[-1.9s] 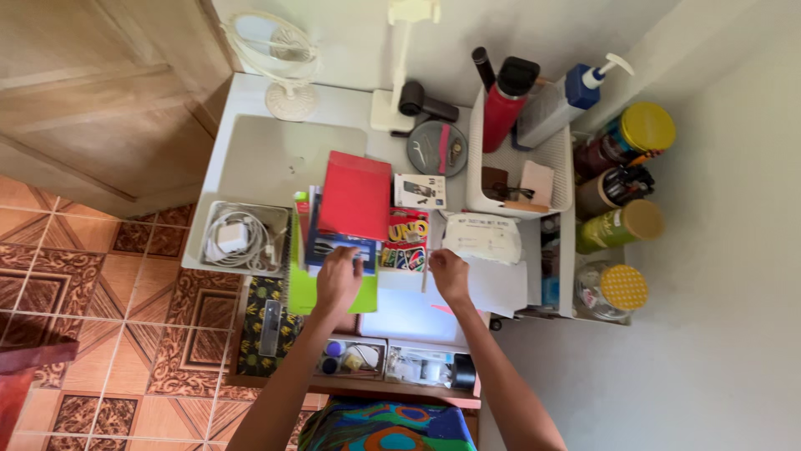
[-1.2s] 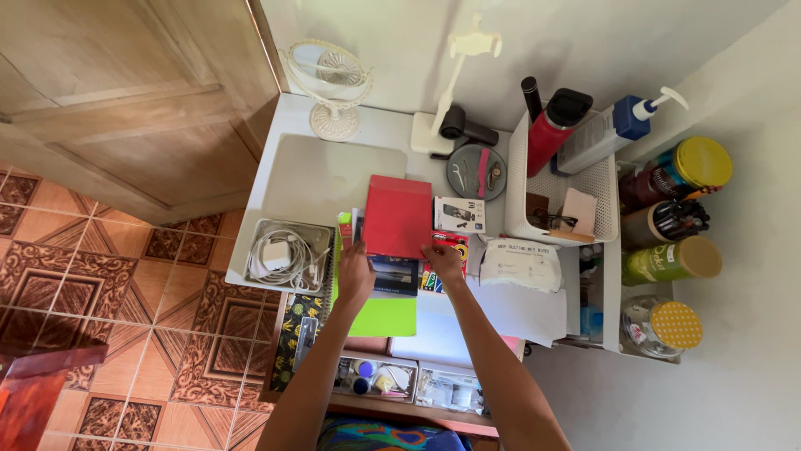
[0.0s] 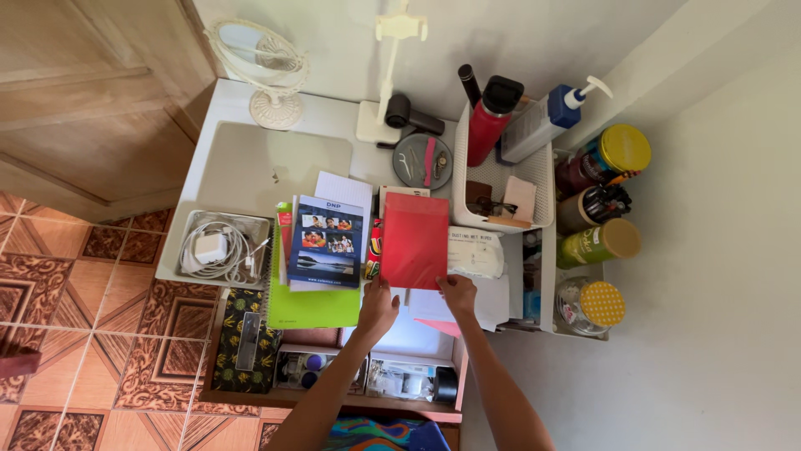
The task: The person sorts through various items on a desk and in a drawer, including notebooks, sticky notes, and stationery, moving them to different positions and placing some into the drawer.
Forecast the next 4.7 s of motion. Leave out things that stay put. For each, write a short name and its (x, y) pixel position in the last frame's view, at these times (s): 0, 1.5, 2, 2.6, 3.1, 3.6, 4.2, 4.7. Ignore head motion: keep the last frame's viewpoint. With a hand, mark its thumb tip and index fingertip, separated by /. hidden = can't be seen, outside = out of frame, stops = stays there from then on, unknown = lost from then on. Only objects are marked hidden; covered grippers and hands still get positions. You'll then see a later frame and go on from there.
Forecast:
plain red envelope: (414, 242) (410, 198) stops
blue DNP photo envelope: (327, 243) (362, 231) (430, 244) (421, 245) (432, 248) stops
large lined white index card: (344, 192) (344, 192) (344, 192) (344, 192) (344, 192) (331, 215) (376, 220) (419, 245)
left hand: (397, 298)/(385, 283) (326, 261)/(311, 256) (393, 272)/(392, 258) (380, 271)/(379, 269) (303, 244)/(304, 235) (310, 250)/(307, 237) (349, 257)/(343, 246) (388, 280)/(386, 266)
right hand: (437, 277)/(440, 282) (393, 264)/(395, 260) (447, 271)/(452, 270) (433, 263)/(439, 258) (372, 246)/(379, 242) (361, 252)/(370, 243) (404, 264)/(412, 248) (440, 287)/(446, 277)

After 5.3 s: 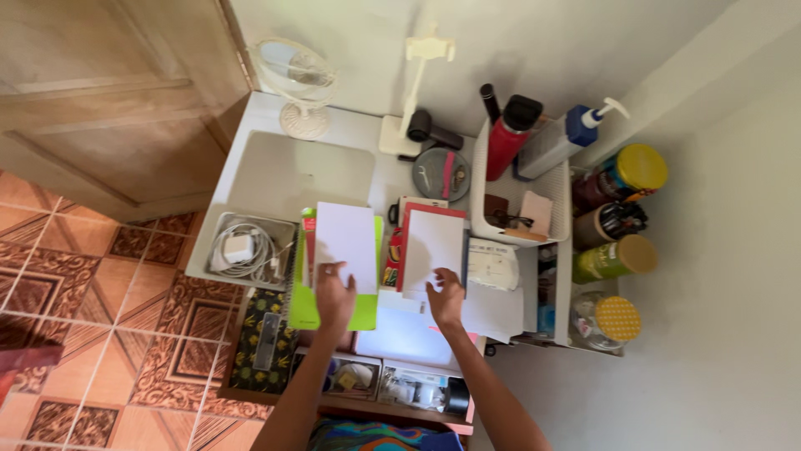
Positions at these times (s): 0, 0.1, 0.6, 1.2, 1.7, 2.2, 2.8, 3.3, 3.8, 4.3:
large plain white card: (345, 247) (345, 247) (331, 245) (362, 237) (445, 254) (444, 254) (419, 245) stops
pack of red and gold envelopes: (309, 243) (309, 243) (309, 243) (309, 243) (309, 243) (309, 243) (309, 243) (319, 247) (351, 234) (437, 243)
left hand: (351, 275)/(342, 266) (327, 273)/(318, 261) (321, 283)/(314, 278) (345, 279)/(340, 271) (406, 285)/(407, 279) (404, 287)/(402, 284) (311, 272)/(302, 266) (316, 281)/(309, 277) (342, 273)/(337, 262) (409, 273)/(410, 263)
right hand: (428, 283)/(436, 271) (407, 277)/(412, 270) (372, 281)/(380, 276) (397, 276)/(405, 268) (456, 288)/(460, 284) (454, 294)/(461, 279) (384, 269)/(387, 262) (353, 274)/(357, 264) (379, 269)/(386, 256) (448, 280)/(453, 269)

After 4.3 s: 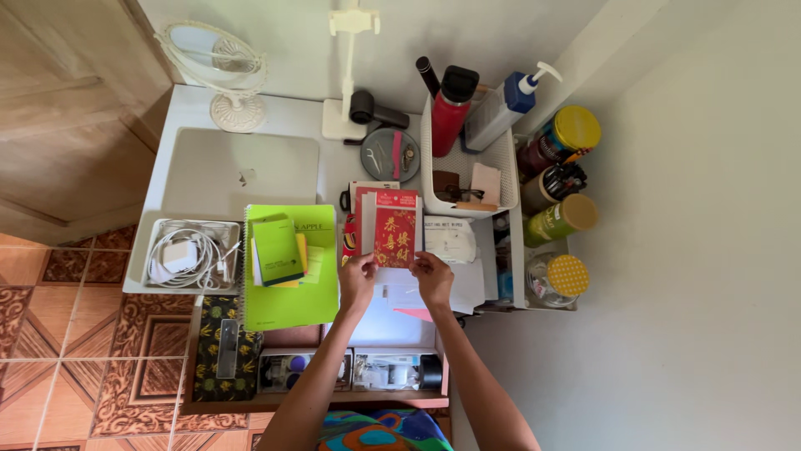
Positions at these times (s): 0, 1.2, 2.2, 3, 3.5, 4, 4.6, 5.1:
small green notepad: (277, 251) (277, 251) (287, 254) (408, 246) (402, 249) (395, 241) stops
teal striped MEFA pad: hidden hidden hidden (290, 262) (290, 262) (290, 262) (295, 263) (314, 254)
left hand: (374, 263)/(374, 253) (275, 274)/(266, 268) (284, 280)/(278, 274) (389, 279)/(390, 259) (375, 277)/(372, 263) (269, 284)/(262, 282) (284, 285)/(286, 291) (301, 275)/(299, 281)
right hand: (414, 265)/(418, 254) (353, 263)/(354, 258) (315, 272)/(322, 264) (416, 273)/(422, 260) (409, 269)/(414, 258) (323, 273)/(335, 265) (314, 279)/(317, 279) (338, 273)/(337, 274)

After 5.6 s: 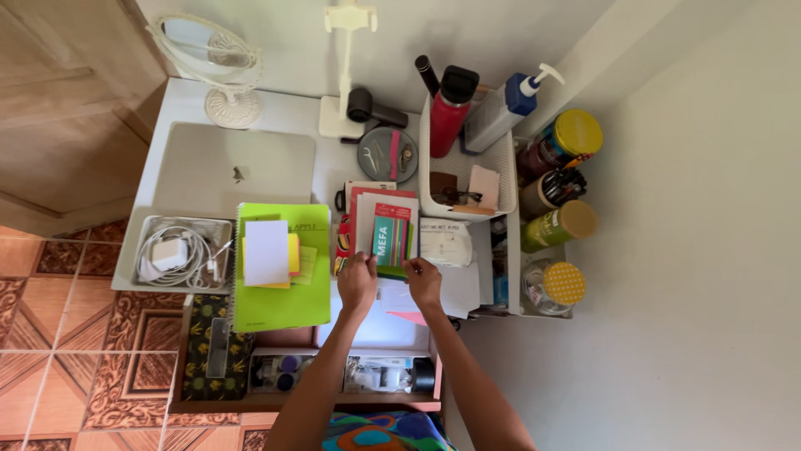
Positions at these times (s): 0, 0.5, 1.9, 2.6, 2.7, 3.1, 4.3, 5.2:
small white index card: (267, 252) (267, 252) (275, 249) (279, 247) (294, 240) (364, 232) (390, 233) (390, 233)
left hand: (374, 257)/(368, 261) (384, 268)/(375, 270) (267, 273)/(269, 282) (270, 274)/(269, 279) (283, 268)/(282, 272) (348, 256)/(345, 260) (339, 265)/(331, 271) (255, 268)/(255, 257)
right hand: (405, 262)/(406, 266) (413, 273)/(419, 281) (297, 265)/(298, 281) (303, 270)/(303, 280) (319, 267)/(317, 275) (380, 260)/(377, 268) (377, 266)/(378, 289) (313, 258)/(312, 253)

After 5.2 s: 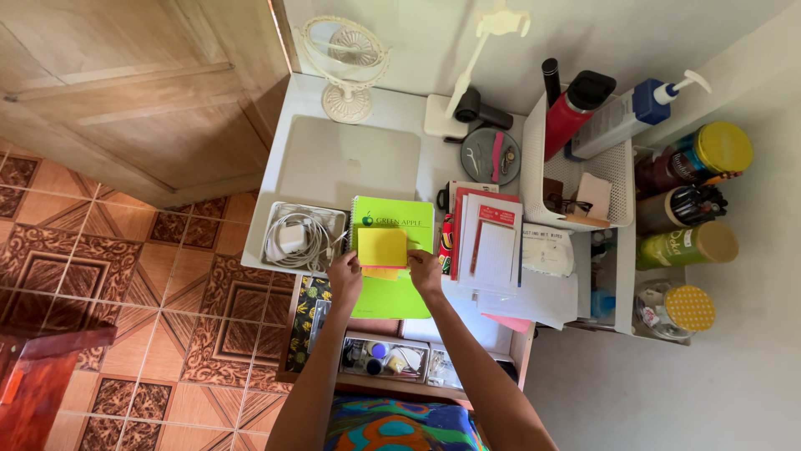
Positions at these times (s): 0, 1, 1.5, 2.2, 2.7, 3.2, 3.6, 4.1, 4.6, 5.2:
yellow sticky note pad: (382, 247) (432, 250) (500, 256) (498, 258) (498, 258) (498, 258) (498, 258) (498, 258) hidden hidden
pink sticky note pad: (383, 267) (383, 267) (383, 267) (383, 267) (383, 267) (383, 252) (393, 251) (476, 248) (510, 259) (504, 258)
left hand: (356, 261)/(356, 250) (408, 256)/(402, 254) (475, 268)/(472, 255) (461, 268)/(458, 262) (368, 261)/(354, 249) (364, 261)/(359, 253) (373, 259)/(369, 251) (445, 256)/(444, 244) (472, 265)/(473, 255) (454, 263)/(444, 261)
right hand: (411, 257)/(409, 252) (449, 263)/(454, 257) (512, 276)/(517, 267) (512, 277)/(519, 262) (438, 265)/(441, 251) (401, 263)/(410, 250) (409, 265)/(415, 254) (483, 261)/(487, 250) (507, 273)/(513, 259) (503, 268)/(515, 254)

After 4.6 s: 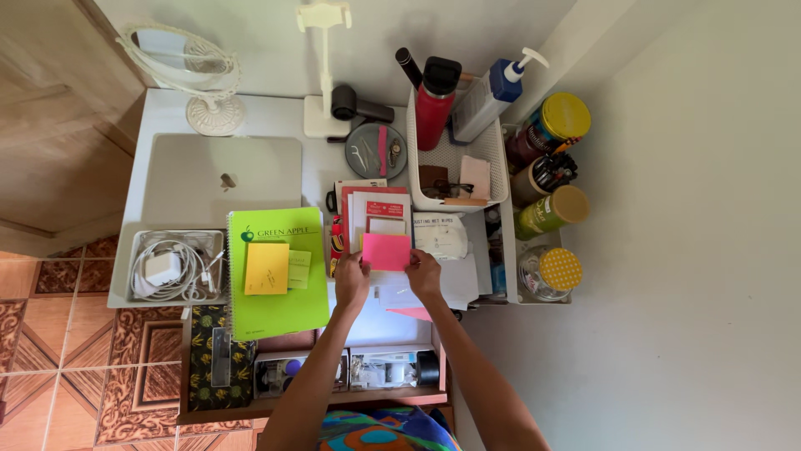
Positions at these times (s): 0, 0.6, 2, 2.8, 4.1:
pink sticky note pad: (387, 252) (369, 254) stops
orange-yellow sticky note pad: (267, 268) (267, 268) (266, 271) (292, 254) (386, 252)
left hand: (365, 264)/(364, 254) (345, 265)/(336, 265) (265, 293)/(259, 290) (278, 276)/(275, 272) (360, 237)/(358, 234)
right hand: (407, 265)/(411, 251) (397, 261)/(405, 245) (299, 241)/(294, 240) (326, 233)/(326, 227) (413, 260)/(418, 259)

